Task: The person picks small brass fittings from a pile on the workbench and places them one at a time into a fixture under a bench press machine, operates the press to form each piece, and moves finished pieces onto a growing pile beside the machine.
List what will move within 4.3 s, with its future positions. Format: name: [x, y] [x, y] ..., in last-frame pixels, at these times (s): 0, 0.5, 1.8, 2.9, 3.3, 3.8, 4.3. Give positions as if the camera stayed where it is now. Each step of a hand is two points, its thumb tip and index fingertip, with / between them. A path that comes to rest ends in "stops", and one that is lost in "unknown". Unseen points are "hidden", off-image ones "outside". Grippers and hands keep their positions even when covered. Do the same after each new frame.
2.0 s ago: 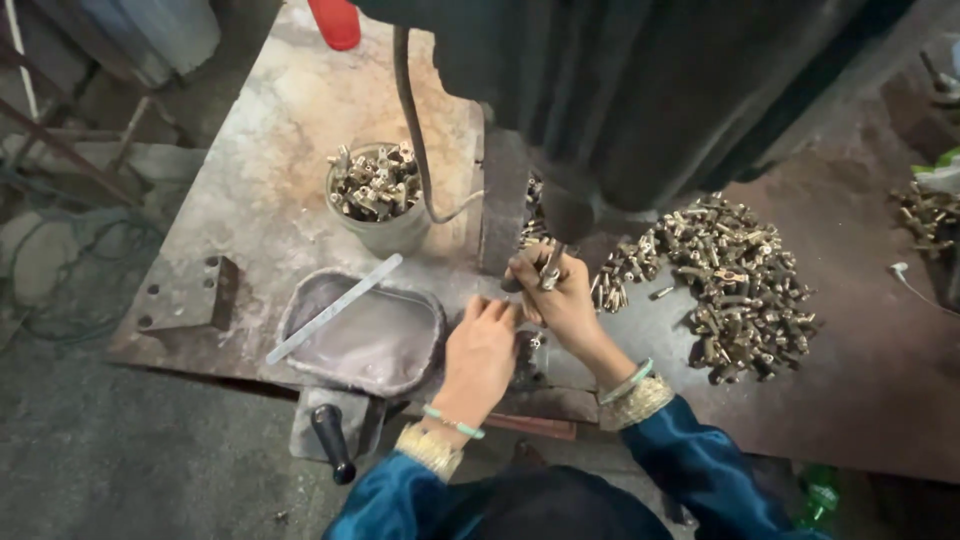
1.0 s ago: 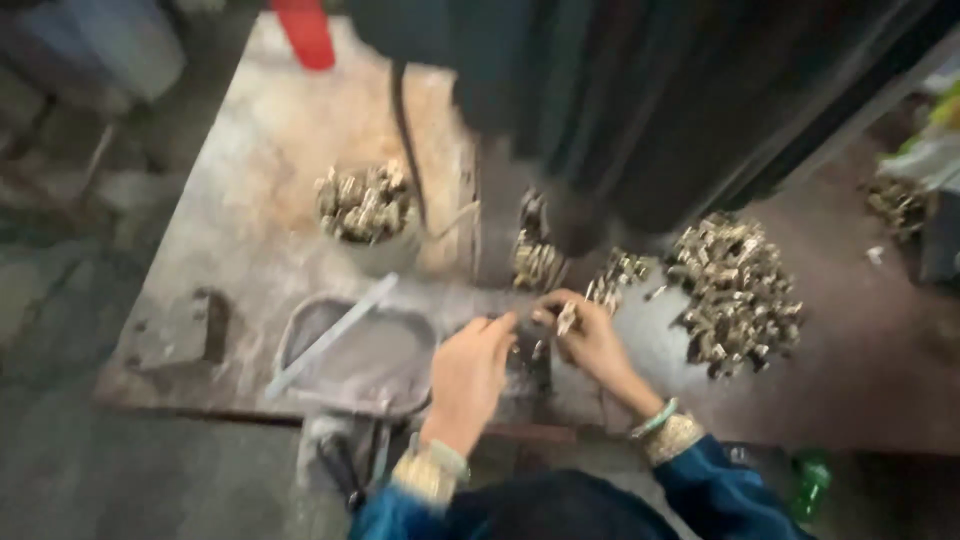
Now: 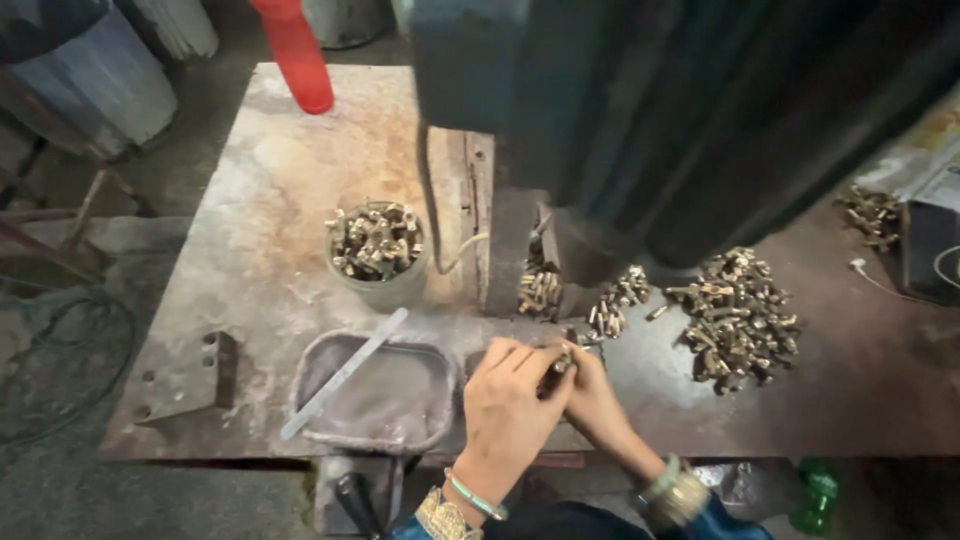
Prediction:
small brass fitting: [561, 364] [571, 300] [576, 304] stops
small brass fitting: hidden hidden hidden [442, 411] [509, 413] [524, 364] [511, 375]
left hand: [567, 369]/[554, 345] [560, 401]/[565, 371] [623, 472]/[627, 463] [435, 414]/[429, 400] [513, 423]/[505, 411] [531, 385]/[523, 365] [518, 386]/[506, 362]
right hand: [541, 375]/[535, 356] [531, 304]/[534, 322] [533, 328]/[532, 338] [547, 290]/[539, 309] [546, 297]/[537, 300] [534, 299]/[528, 309] [534, 297]/[528, 314]

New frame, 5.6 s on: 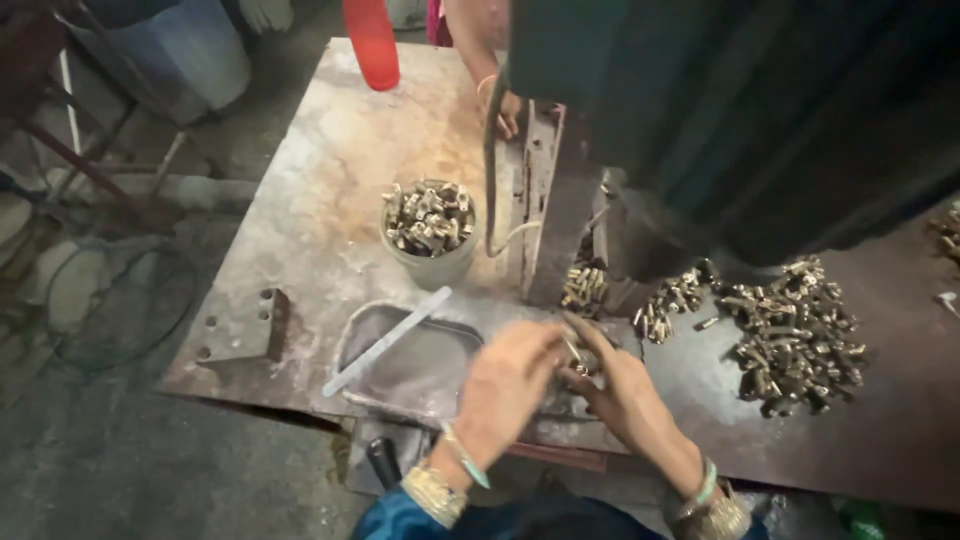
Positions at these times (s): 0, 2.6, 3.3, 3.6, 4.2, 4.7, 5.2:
small brass fitting: [579, 364] [611, 292] [621, 289] [617, 290] [614, 296] [613, 295] [607, 299]
handful of brass fittings: hidden hidden [456, 345] [458, 241] [478, 274] stops
left hand: [553, 344]/[550, 319] [178, 483]/[203, 491] [418, 292]/[451, 298] [467, 244]/[457, 238] [509, 323]/[511, 313] [560, 380]/[555, 351] [573, 374]/[568, 340]
right hand: [583, 370]/[570, 317] [604, 311]/[591, 288] [612, 305]/[596, 284] [608, 307]/[592, 291] [589, 309]/[586, 296] [580, 277]/[576, 288] [570, 289]/[568, 301]

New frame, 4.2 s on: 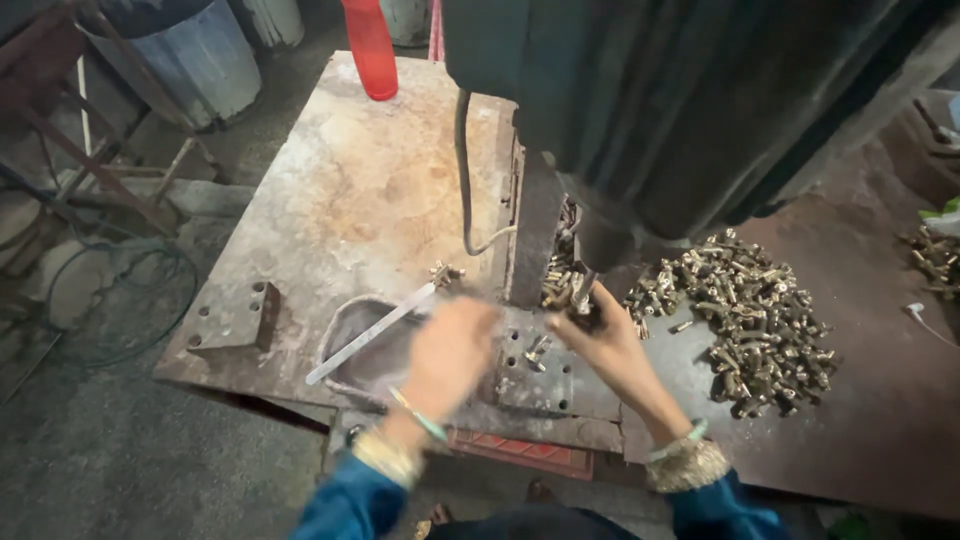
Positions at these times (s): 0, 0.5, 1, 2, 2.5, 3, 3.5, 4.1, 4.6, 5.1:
small brass fitting: [581, 300] [579, 299] [573, 304] [578, 306] [576, 305] [571, 317] [641, 340] [689, 357] [682, 363] [682, 363]
small brass fitting: [535, 355] [536, 358] [534, 364] [530, 375] [530, 324] [548, 316] [534, 338] [524, 355] stops
left hand: [484, 326]/[487, 317] [530, 382]/[527, 354] [546, 379]/[541, 345] [534, 384]/[524, 365] [535, 350]/[518, 315] [544, 332]/[530, 297] [521, 360]/[539, 330] [448, 279]/[443, 275] [442, 274]/[427, 247] [473, 297]/[466, 285]
right hand: [558, 313]/[557, 301] [550, 283]/[548, 293] [541, 294]/[539, 305] [547, 290]/[541, 310] [547, 295]/[539, 309] [547, 313]/[543, 307] [615, 338]/[625, 322] [686, 368]/[689, 345] [606, 368]/[606, 348] [607, 384]/[606, 365]

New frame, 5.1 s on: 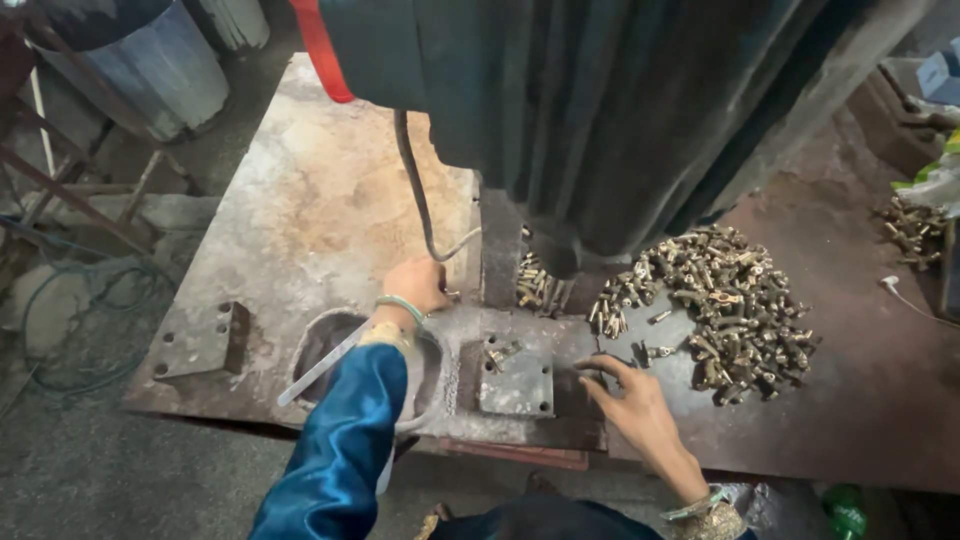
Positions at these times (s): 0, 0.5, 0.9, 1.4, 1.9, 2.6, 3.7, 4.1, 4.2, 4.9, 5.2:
small brass fitting: hidden [423, 298] [538, 391] [566, 380] [565, 363] [533, 373] [548, 308] [552, 305] [553, 308] [553, 303] [543, 306]
small brass fitting: hidden hidden hidden hidden hidden hidden hidden hidden hidden [487, 359] [520, 358]
left hand: [449, 302]/[441, 290] [437, 316]/[433, 291] [549, 398]/[543, 367] [558, 375]/[568, 351] [572, 394]/[575, 378] [414, 410]/[420, 403] [518, 334]/[503, 296] [431, 313]/[431, 312] [434, 306]/[433, 308] [471, 352]/[488, 333] [513, 380]/[516, 359]
right hand: [584, 382]/[582, 362] [585, 370]/[582, 353] [589, 350]/[573, 337] [596, 362]/[574, 350] [587, 367]/[562, 356] [545, 378]/[528, 368] [552, 330]/[544, 300] [553, 324]/[538, 298] [552, 326]/[538, 300] [553, 324]/[542, 296] [552, 319]/[531, 301]

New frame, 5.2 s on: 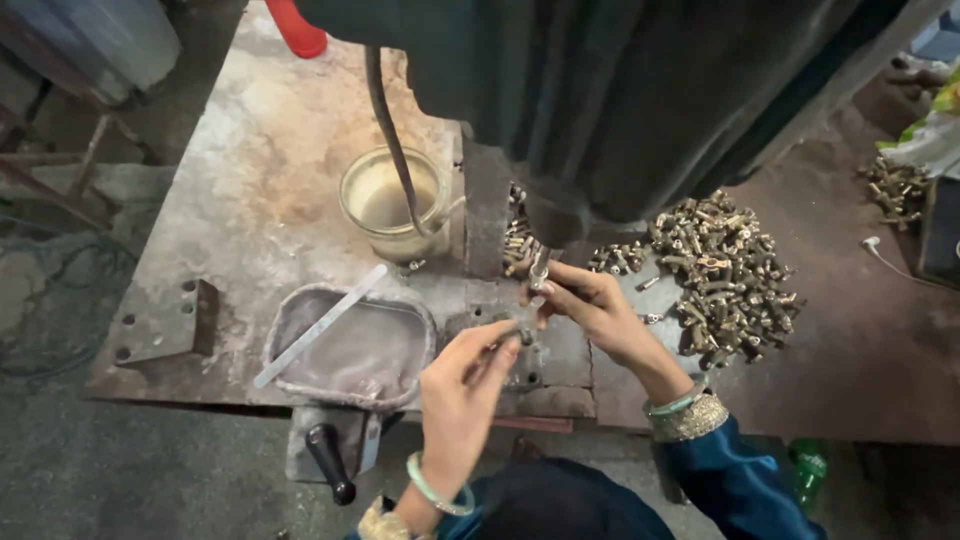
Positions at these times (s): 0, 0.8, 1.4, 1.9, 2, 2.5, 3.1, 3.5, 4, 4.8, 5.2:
small brass fitting: [537, 274] [552, 271] [546, 275] [545, 278] [541, 280] [544, 276] [546, 277] [546, 276] [545, 282] [538, 300] [557, 319]
small brass fitting: [518, 328] [547, 344] [527, 353] [509, 361] stops
small brass fitting: hidden hidden hidden hidden [414, 382] [474, 373] [500, 371] [503, 324] [485, 330] hidden hidden
left hand: [506, 351]/[509, 330] [516, 381]/[530, 345] [538, 361]/[545, 343] [402, 376]/[406, 369] [403, 384]/[408, 377] [460, 390]/[460, 384] [509, 379]/[495, 368] [493, 342]/[499, 321] [494, 340]/[479, 307] [505, 337]/[520, 301] [408, 305]/[403, 276]
right hand: [546, 288]/[525, 269] [554, 290]/[531, 275] [548, 293]/[527, 277] [547, 294]/[532, 270] [546, 295]/[531, 272] [549, 292]/[533, 271] [549, 295]/[533, 270] [546, 296]/[532, 272] [547, 298]/[532, 272] [547, 326]/[535, 302] [598, 354]/[588, 324]

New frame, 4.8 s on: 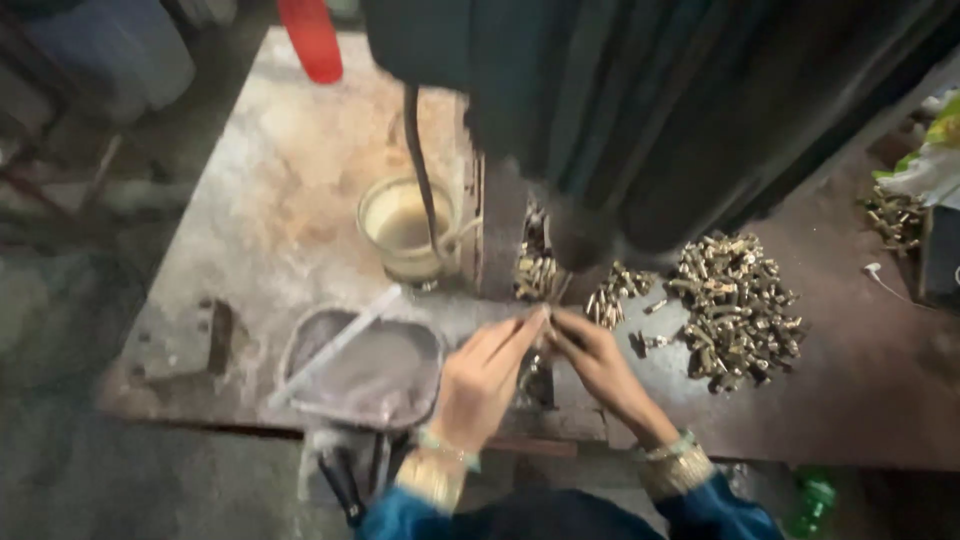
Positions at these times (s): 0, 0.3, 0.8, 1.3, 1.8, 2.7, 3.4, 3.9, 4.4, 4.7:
small brass fitting: [549, 312] [569, 331] [601, 361] [601, 361] [601, 361] [601, 361] [601, 361] [601, 361] hidden hidden
small brass fitting: [530, 370] [530, 370] [531, 373] [563, 303] [560, 300] [569, 289] [575, 300] [587, 302] [588, 297] [565, 295]
small brass fitting: hidden hidden hidden hidden hidden hidden [544, 364] [525, 375] [532, 355] hidden
left hand: [519, 348]/[536, 313] [419, 316]/[415, 287] [176, 439]/[112, 416] unknown
right hand: [557, 337]/[543, 313] [605, 365]/[595, 335] [549, 384]/[516, 351] [553, 320]/[534, 296] [559, 305]/[539, 285] stops

